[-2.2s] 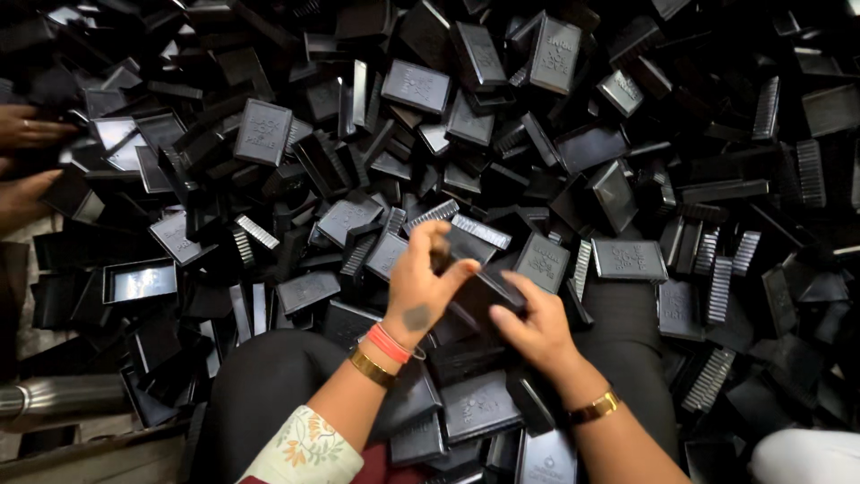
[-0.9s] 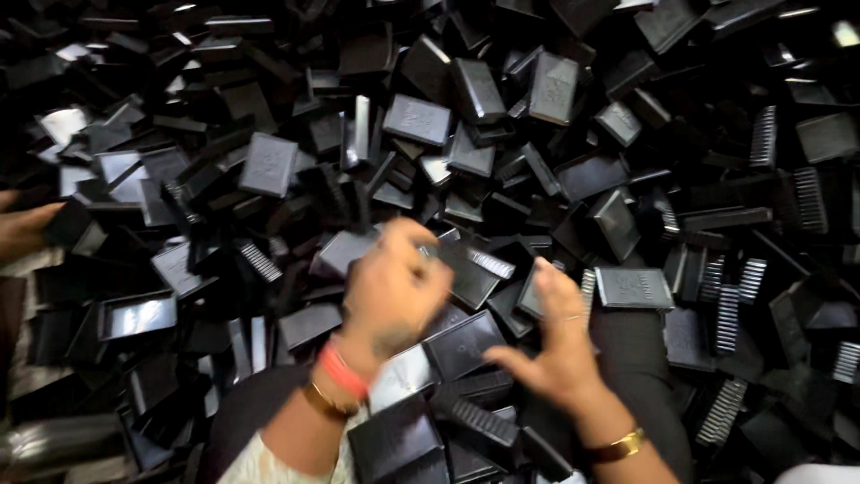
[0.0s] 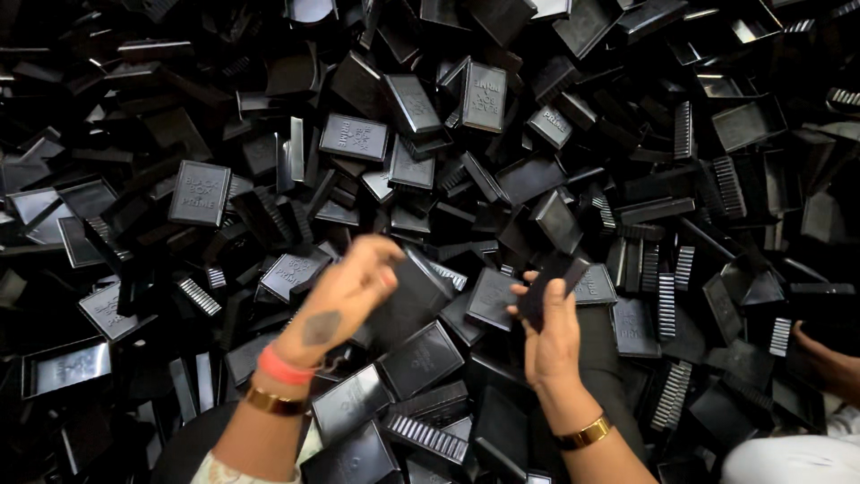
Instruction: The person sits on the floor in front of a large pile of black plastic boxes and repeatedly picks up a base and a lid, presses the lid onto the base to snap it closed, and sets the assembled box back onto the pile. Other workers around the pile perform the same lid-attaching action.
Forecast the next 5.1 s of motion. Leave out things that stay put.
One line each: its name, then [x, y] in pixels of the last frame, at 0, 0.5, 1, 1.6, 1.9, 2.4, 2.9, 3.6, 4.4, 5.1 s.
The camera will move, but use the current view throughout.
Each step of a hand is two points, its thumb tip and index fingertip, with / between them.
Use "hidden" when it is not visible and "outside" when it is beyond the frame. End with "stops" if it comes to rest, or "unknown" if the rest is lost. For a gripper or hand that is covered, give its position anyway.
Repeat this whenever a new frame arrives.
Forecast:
black plastic lid: [551, 289] [558, 286] [486, 306] [465, 305] [461, 311] [455, 320] [308, 375] [388, 483] hidden hidden
black ribbed box base: hidden hidden [464, 322] [450, 302] [450, 311] [451, 326] [307, 381] outside hidden hidden
bunch of closed black boxes: hidden hidden hidden hidden hidden hidden hidden hidden [436, 318] [439, 357]
left hand: [394, 278]/[398, 255] [474, 247]/[477, 226] [462, 309]/[457, 274] [463, 340]/[436, 256] [429, 315]/[413, 238] [455, 390]/[455, 306] [286, 391]/[284, 357] outside/[373, 380] [446, 343]/[400, 269] [424, 379]/[444, 289]
right hand: [562, 285]/[542, 273] [562, 284]/[548, 274] [476, 326]/[495, 275] [483, 327]/[474, 292] [457, 316]/[444, 296] [493, 305]/[472, 314] [440, 442]/[463, 356] [463, 414]/[474, 373] outside/[447, 410] outside/[414, 416]

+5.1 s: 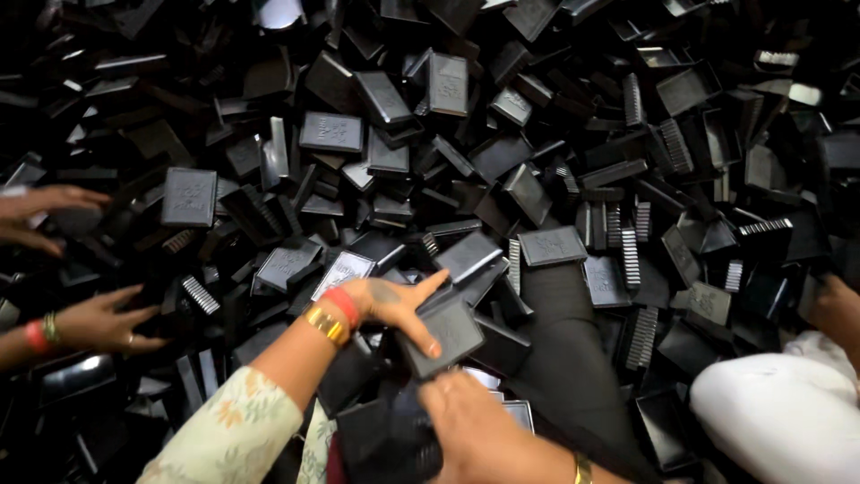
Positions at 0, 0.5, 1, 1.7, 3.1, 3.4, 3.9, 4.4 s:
bunch of closed black boxes: [443, 336] [448, 365] [454, 365] [343, 328] [666, 408] outside hidden hidden
black scarf: [390, 437] [605, 452] outside stops
left hand: [433, 356]/[440, 274] [435, 383]/[448, 294] [453, 405]/[470, 309] [357, 341]/[356, 310] [666, 394]/[690, 381] outside unknown
right hand: [438, 479]/[425, 394] outside/[638, 386] outside [482, 427]/[479, 388] unknown

